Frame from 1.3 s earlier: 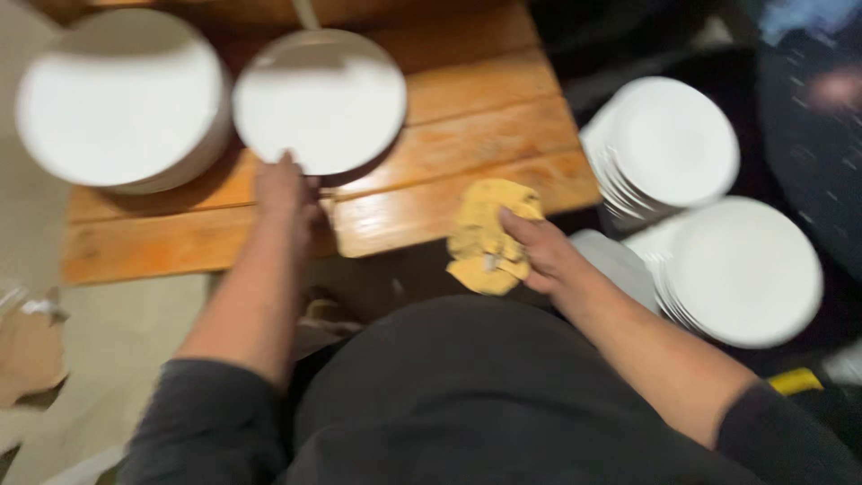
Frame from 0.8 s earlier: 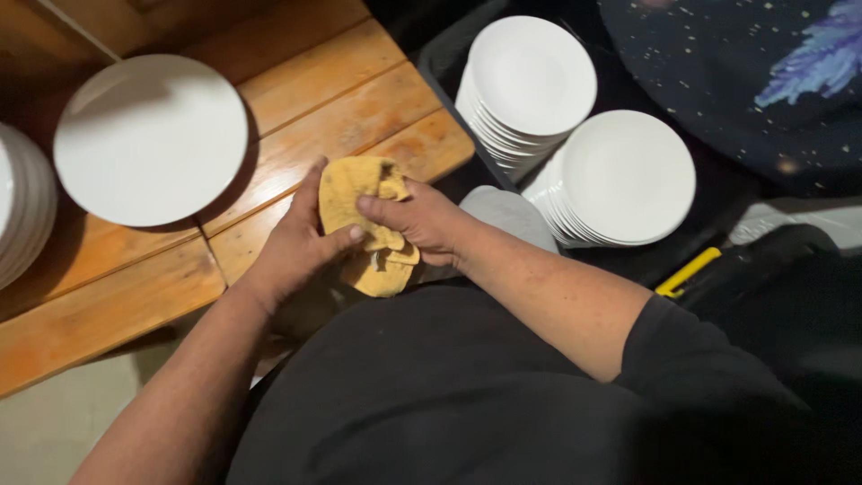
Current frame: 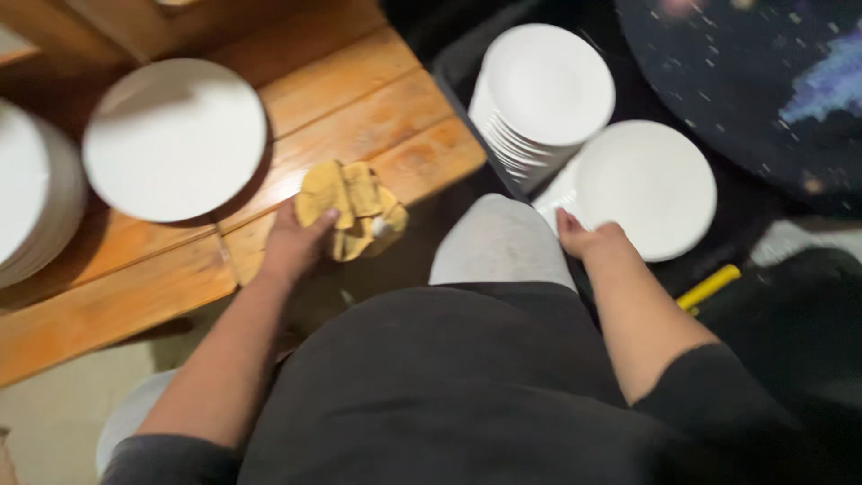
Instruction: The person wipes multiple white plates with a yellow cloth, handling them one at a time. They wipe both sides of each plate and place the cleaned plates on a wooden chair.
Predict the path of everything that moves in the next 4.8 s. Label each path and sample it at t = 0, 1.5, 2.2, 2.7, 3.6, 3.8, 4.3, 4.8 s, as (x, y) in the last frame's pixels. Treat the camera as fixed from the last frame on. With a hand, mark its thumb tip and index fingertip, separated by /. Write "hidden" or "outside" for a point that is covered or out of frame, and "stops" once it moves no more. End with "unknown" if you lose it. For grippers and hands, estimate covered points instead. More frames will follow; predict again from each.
yellow cloth: (350, 212) (266, 192) (314, 214) (338, 211) (347, 138) (319, 179) (323, 198) (337, 217)
white plate: (646, 189) (374, 145) (338, 174) stops
left hand: (334, 212)/(314, 196) (251, 197)/(235, 166) (305, 230)/(266, 177) (320, 219)/(278, 164) (345, 253)/(272, 188) (342, 253)/(272, 187) (332, 257)/(275, 186) (330, 253)/(272, 181)
right hand: (599, 223)/(573, 212) (433, 179)/(421, 192) (415, 189)/(418, 217) (344, 218)/(335, 180) (323, 186)/(319, 123) (317, 223)/(296, 177) (325, 239)/(298, 199) (342, 261)/(316, 220)

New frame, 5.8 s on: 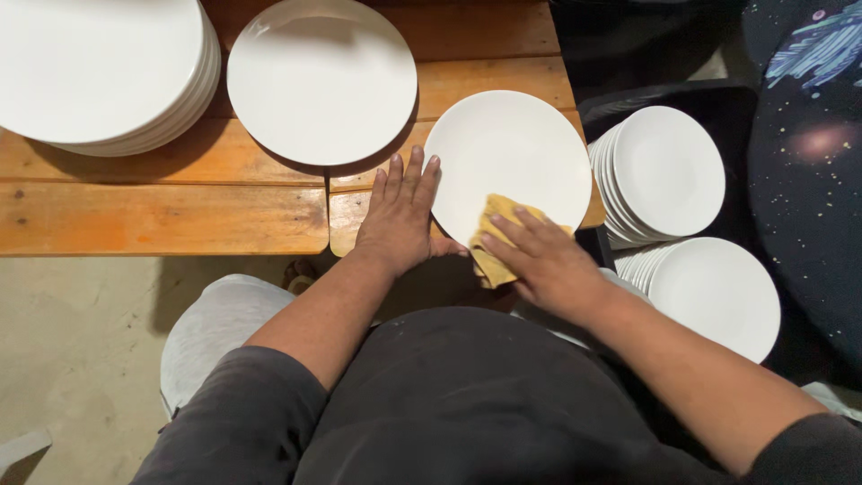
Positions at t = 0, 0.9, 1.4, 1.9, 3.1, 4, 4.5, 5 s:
yellow cloth: (509, 237) (495, 225) (636, 233) (584, 174) (656, 35) (587, 262) (544, 266) (517, 234)
white plate: (508, 174) (508, 174) (521, 165) (602, 133) (599, 183) (541, 173) (473, 189) (389, 121)
left hand: (460, 255)/(431, 162) (448, 245)/(441, 165) (464, 219)/(512, 196) (541, 170)/(540, 147) (534, 254)/(547, 224) (455, 233)/(513, 217) (374, 194)/(368, 181) (326, 167)/(336, 160)
right hand: (512, 283)/(485, 235) (482, 280)/(468, 220) (680, 225)/(633, 191) (569, 209)/(609, 153) (645, 108)/(619, 64) (629, 194)/(582, 172) (547, 207)/(518, 204) (535, 208)/(504, 213)

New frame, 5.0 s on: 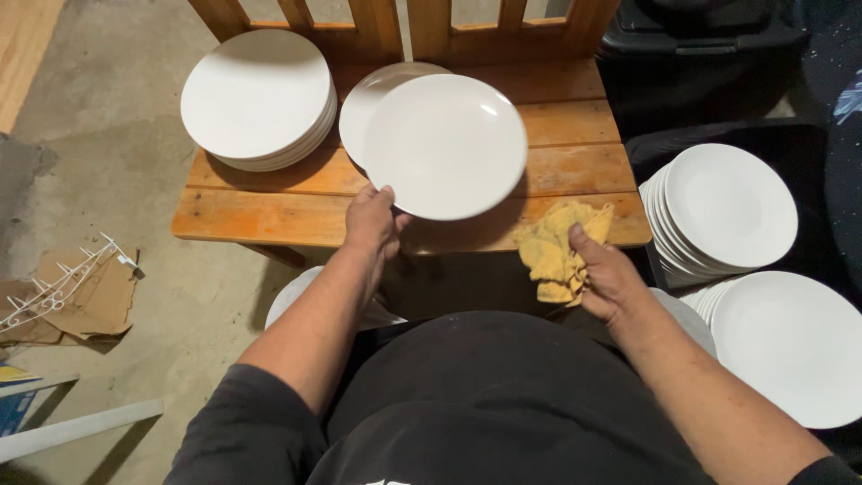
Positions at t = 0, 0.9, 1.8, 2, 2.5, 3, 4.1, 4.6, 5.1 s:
yellow cloth: (559, 249) (550, 253) hidden hidden (588, 296) (574, 214) (520, 213) (468, 212) (493, 207)
white plate: (444, 147) (409, 120) (407, 112) stops
white plate: (731, 205) (731, 205) (731, 205) (731, 205) (731, 205) (731, 205) (723, 192) (608, 155) (558, 186)
left hand: (389, 186)/(398, 180) (365, 163)/(362, 160) (364, 173)/(347, 165) (379, 187)/(368, 174) (507, 214)/(529, 192) (539, 217)/(534, 192) (504, 216)/(496, 201) (452, 200)/(458, 190) (477, 195)/(480, 181)
right hand: (576, 224)/(547, 230) (563, 232)/(540, 235) (678, 222)/(684, 199) (692, 231)/(700, 201) (609, 267)/(599, 230) (667, 229)/(664, 214) (718, 233)/(696, 231) (643, 217)/(629, 218) (583, 238)/(573, 243)

